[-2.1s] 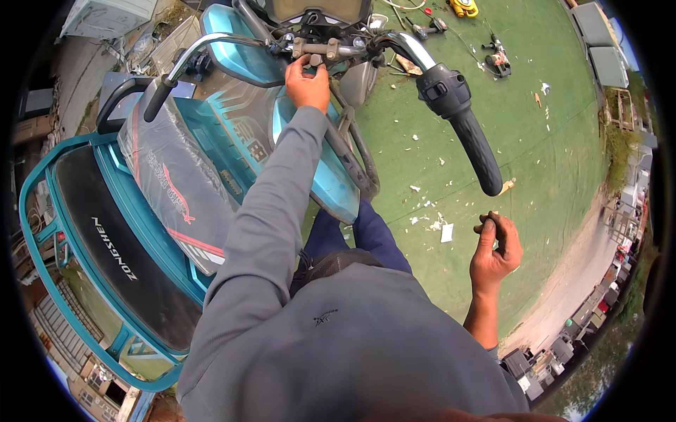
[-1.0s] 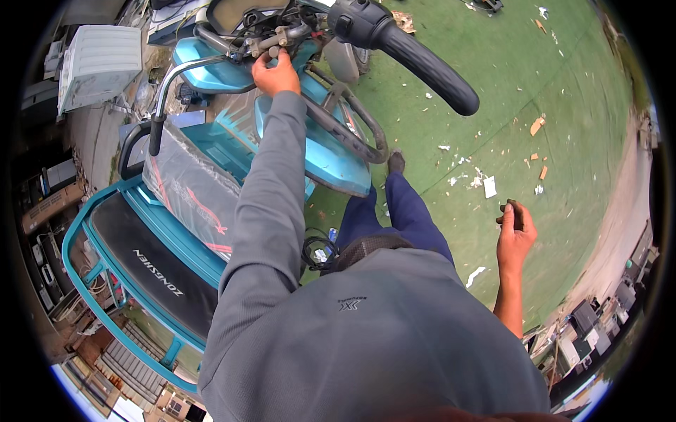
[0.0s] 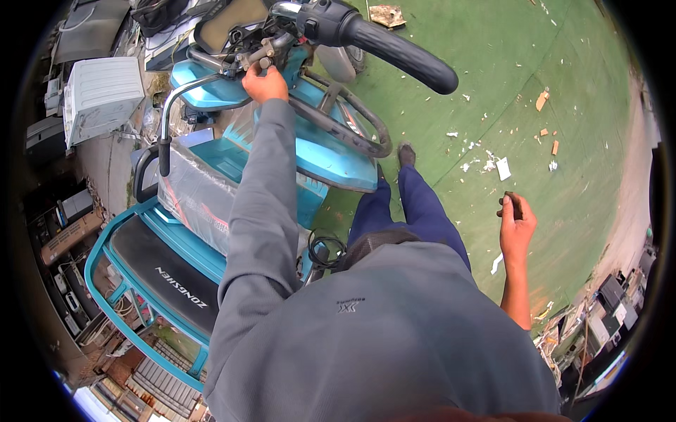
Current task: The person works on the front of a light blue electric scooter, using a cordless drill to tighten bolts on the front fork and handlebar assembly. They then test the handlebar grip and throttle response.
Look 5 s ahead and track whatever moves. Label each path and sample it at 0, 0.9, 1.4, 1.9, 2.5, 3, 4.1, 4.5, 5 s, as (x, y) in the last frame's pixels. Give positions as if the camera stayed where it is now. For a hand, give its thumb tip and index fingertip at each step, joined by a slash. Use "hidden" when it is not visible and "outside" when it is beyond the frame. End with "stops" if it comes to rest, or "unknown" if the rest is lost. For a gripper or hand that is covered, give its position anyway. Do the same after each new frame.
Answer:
small dark bolts (bunch): (507, 202) (507, 221) (507, 214) (508, 219) (519, 208) (519, 211) (516, 224) stops
right hand: (508, 200)/(507, 197) (506, 217)/(505, 215) (508, 208)/(506, 205) (508, 213)/(506, 210) (520, 203)/(517, 200) (521, 205)/(518, 203) unknown

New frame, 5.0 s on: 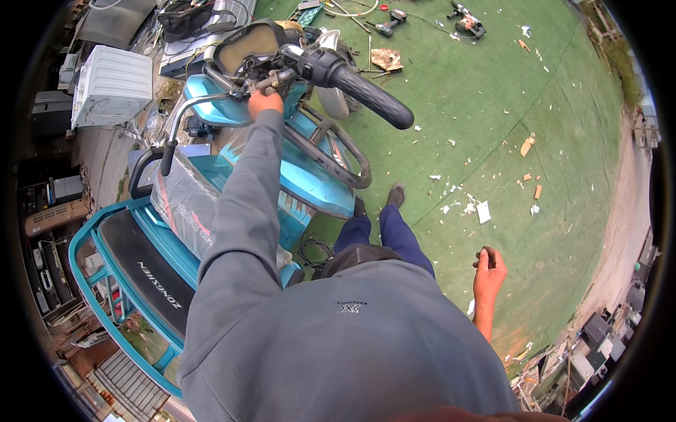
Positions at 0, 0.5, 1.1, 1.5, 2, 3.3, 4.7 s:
small dark bolts (bunch): (483, 256) (481, 257) (478, 257) (480, 258) (477, 266) (462, 300) (455, 298)

